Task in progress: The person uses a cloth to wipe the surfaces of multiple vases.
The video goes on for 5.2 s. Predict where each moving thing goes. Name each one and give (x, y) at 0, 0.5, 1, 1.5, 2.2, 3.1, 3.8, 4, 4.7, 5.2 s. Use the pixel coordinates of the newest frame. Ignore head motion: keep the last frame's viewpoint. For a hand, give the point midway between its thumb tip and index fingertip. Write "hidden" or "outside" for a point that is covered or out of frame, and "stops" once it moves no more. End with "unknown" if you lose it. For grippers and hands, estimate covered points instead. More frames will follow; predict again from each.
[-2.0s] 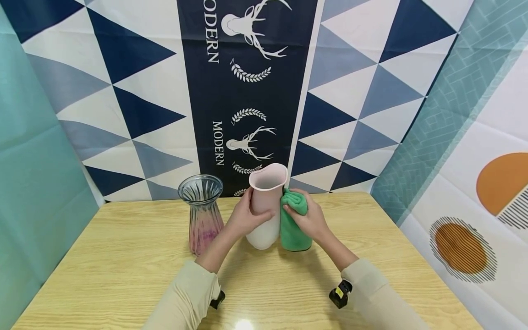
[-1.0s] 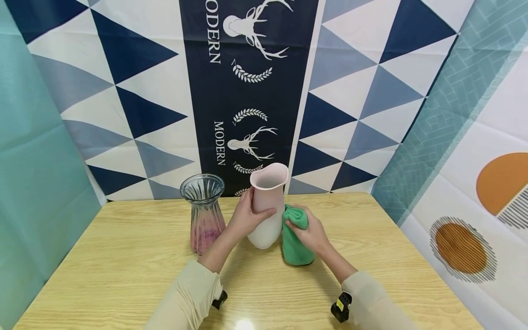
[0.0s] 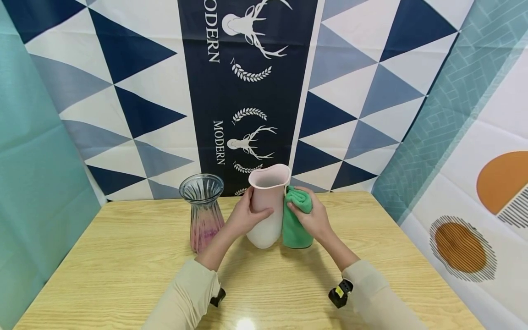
green cloth: (297, 218) (297, 222) (299, 228) (300, 235) (300, 226) (297, 220) (299, 229) (300, 231) (302, 236) (301, 228)
right hand: (301, 196) (299, 199) (298, 207) (299, 214) (302, 203) (300, 198) (300, 207) (300, 210) (300, 215) (303, 207)

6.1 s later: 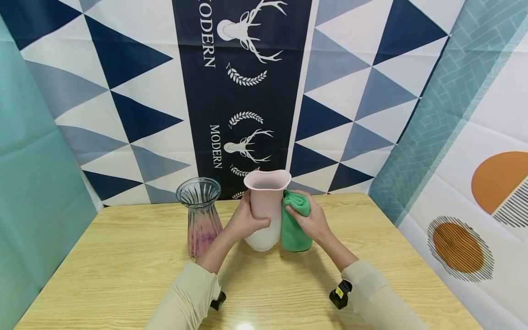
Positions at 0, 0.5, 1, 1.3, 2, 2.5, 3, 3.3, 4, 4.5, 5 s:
green cloth: (295, 222) (296, 224) (299, 233) (300, 239) (300, 228) (296, 218) (296, 220) (298, 226) (301, 238) (302, 240) (301, 220)
right hand: (298, 200) (297, 203) (298, 211) (298, 217) (303, 207) (299, 196) (298, 199) (298, 205) (299, 217) (300, 219) (302, 199)

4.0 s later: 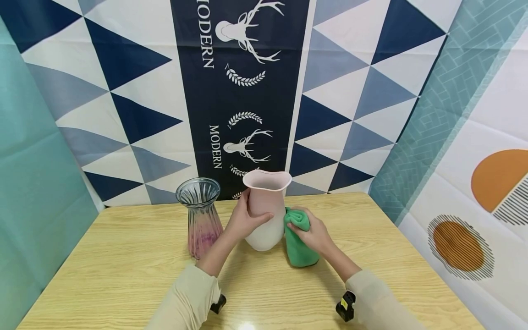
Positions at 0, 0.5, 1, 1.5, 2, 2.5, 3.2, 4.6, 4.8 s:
green cloth: (300, 237) (301, 240) (300, 219) (297, 219) (298, 226) (300, 235) (302, 229) (298, 225) (300, 229)
right hand: (298, 216) (299, 218) (301, 199) (297, 198) (297, 205) (299, 214) (301, 207) (297, 202) (297, 207)

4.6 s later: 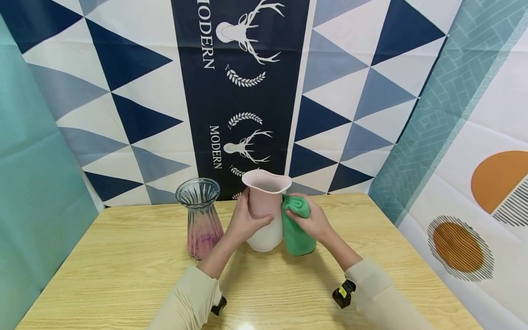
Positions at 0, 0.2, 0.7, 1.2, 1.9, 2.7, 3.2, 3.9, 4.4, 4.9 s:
green cloth: (298, 225) (299, 230) (302, 238) (302, 231) (297, 218) (299, 226) (301, 235) (301, 233) (298, 218) (296, 219)
right hand: (297, 203) (297, 208) (299, 217) (300, 210) (297, 195) (297, 204) (298, 213) (300, 211) (298, 196) (296, 195)

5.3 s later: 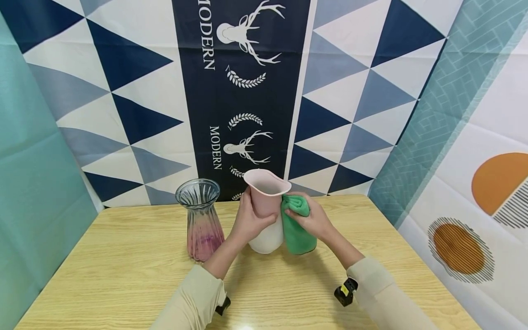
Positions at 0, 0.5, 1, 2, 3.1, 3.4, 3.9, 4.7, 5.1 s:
green cloth: (298, 225) (300, 233) (303, 241) (296, 217) (298, 226) (300, 231) (302, 239) (302, 231) (298, 219)
right hand: (295, 203) (298, 212) (299, 220) (296, 194) (296, 204) (297, 209) (298, 217) (300, 208) (296, 196)

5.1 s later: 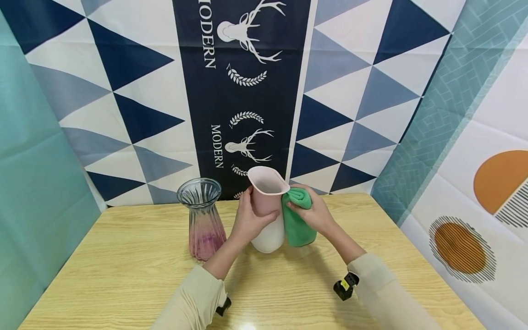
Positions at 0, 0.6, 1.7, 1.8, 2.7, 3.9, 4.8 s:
green cloth: (299, 218) (298, 224) (303, 240) (305, 241) (300, 219) (298, 222) (303, 238)
right hand: (297, 195) (296, 203) (298, 221) (298, 223) (301, 197) (296, 202) (298, 220)

